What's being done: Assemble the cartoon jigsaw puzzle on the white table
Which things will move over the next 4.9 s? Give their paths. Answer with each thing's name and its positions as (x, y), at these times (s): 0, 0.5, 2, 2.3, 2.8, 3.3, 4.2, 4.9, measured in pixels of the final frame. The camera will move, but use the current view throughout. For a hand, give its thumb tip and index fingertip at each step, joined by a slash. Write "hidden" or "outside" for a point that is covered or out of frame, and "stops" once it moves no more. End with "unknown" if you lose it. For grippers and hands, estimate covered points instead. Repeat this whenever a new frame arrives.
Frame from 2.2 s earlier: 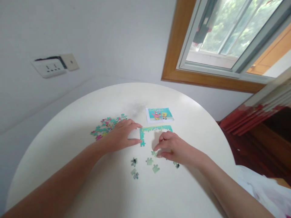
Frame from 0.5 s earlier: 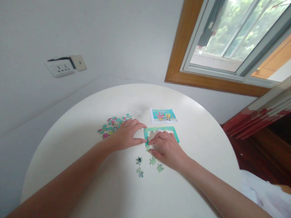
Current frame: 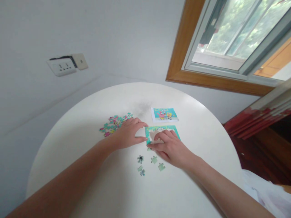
pale green edge puzzle piece: (149, 148) (149, 148) (155, 144) stops
left hand: (144, 137)/(146, 127) (144, 138)/(147, 128) (146, 140)/(147, 127) (146, 145)/(148, 127) (146, 148)/(148, 128) (146, 147)/(148, 128) (146, 141)/(148, 126) (146, 141)/(148, 126)
right hand: (156, 150)/(149, 149) (158, 147)/(151, 147) (185, 139)/(182, 136) (183, 142)/(181, 136) (183, 142)/(181, 137) (182, 141)/(181, 137) (183, 137)/(180, 133) (184, 136)/(179, 133)

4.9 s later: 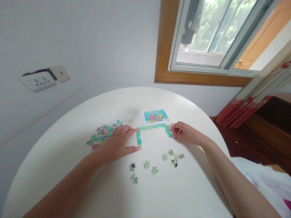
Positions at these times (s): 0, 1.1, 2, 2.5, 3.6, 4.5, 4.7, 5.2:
light green puzzle piece: (155, 171) (155, 171) (155, 171) (155, 171) (156, 158) (159, 149) (167, 145) (171, 139)
green patterned puzzle piece: (176, 158) (176, 154) (175, 143) (177, 141) stops
right hand: (176, 135)/(172, 133) (181, 156)/(177, 153) (179, 142)/(178, 144) (175, 139)/(172, 139) (160, 163)/(155, 157) (163, 151)/(161, 148) (173, 146)/(169, 145) (177, 141)/(173, 139)

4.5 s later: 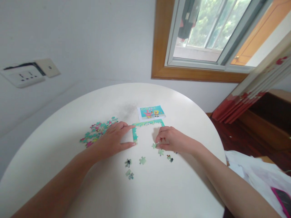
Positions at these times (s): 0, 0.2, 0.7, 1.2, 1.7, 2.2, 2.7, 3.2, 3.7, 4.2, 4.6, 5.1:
light green puzzle piece: (155, 146) (163, 141) (167, 135) stops
green patterned puzzle piece: (172, 138) (172, 138) (172, 138) (172, 138) (172, 138) (172, 138) (172, 138) (172, 138) (173, 140) (162, 139) (162, 138) (163, 136)
right hand: (159, 147)/(157, 145) (168, 142)/(165, 141) (173, 137)/(169, 135) (173, 135)/(169, 134) (173, 135)/(169, 135) (172, 134)/(168, 137) (175, 133)/(169, 136) (180, 136)/(174, 135) (177, 142)/(177, 142) (165, 140)/(166, 140) (167, 139)/(163, 139) (169, 136)/(163, 135)

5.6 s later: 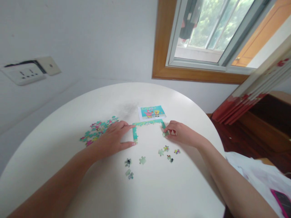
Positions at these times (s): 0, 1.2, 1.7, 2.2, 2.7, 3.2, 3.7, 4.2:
mint green puzzle piece: (142, 160) (142, 160) (142, 160) (142, 160) (142, 160) (144, 157) (151, 144) (153, 142)
green puzzle piece with black spot: (128, 162) (128, 162) (128, 162) (128, 162) (128, 162) (128, 162) (128, 162) (134, 161)
left hand: (134, 142)/(135, 128) (134, 142)/(135, 128) (134, 142)/(135, 128) (134, 143)/(135, 128) (134, 143)/(134, 129) (134, 142)/(135, 128) (127, 155)/(130, 133) (131, 167)/(128, 163)
right hand: (168, 136)/(164, 134) (171, 134)/(165, 138) (175, 128)/(167, 128) (166, 154)/(160, 151) (159, 155)/(156, 151) (148, 158)/(146, 154) (154, 146)/(153, 144) (159, 143)/(155, 142)

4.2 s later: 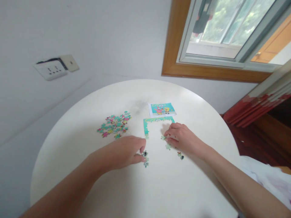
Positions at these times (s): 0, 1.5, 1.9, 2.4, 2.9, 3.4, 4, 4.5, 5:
mint green puzzle piece: (163, 137) (164, 136) (164, 136) (164, 136) (169, 136) (170, 134) (169, 133) (170, 134) (162, 137)
green puzzle piece with black spot: (145, 154) (156, 147) (163, 145) (162, 147) stops
yellow-green puzzle piece with black tip: (181, 156) (181, 156) (181, 156) (181, 156) (181, 156) (178, 156) (170, 159) (165, 159) (155, 147)
left hand: (143, 159)/(140, 155) (152, 148)/(150, 147) (159, 145)/(159, 145) (156, 138)/(159, 136) (165, 150)/(169, 148) (170, 168)/(179, 159) (168, 163)/(169, 152) (163, 157)/(165, 158) (152, 144)/(153, 145)
right hand: (169, 138)/(165, 138) (190, 144)/(182, 146) (190, 151)/(183, 152) (169, 139)/(162, 135) (169, 137)/(168, 137) (171, 137)/(168, 133) (174, 135)/(168, 133) (174, 135)/(170, 134) (166, 139)/(162, 138)

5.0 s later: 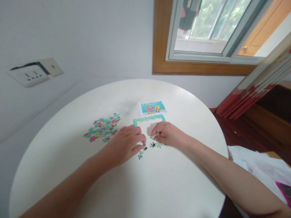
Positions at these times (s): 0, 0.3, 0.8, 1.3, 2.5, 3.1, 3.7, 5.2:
mint green puzzle piece: (153, 137) (152, 141) (154, 136) (153, 137) (154, 137) (155, 136) (155, 136) (156, 132)
yellow-green puzzle piece with black tip: (145, 147) (147, 140) (151, 137) (151, 138) (151, 137) (151, 138) (153, 135) (153, 133)
left hand: (142, 145)/(144, 145) (143, 140)/(145, 139) (149, 138)/(150, 137) (148, 138)/(148, 138) (149, 141)/(150, 136) (148, 141)/(149, 136) (149, 138)/(149, 135) (146, 132)/(147, 127)
right hand: (157, 138)/(152, 137) (157, 141)/(152, 143) (158, 136)/(153, 136) (156, 137)/(151, 138) (158, 139)/(154, 140) (161, 134)/(156, 136) (173, 125)/(167, 126) (162, 132)/(158, 129)

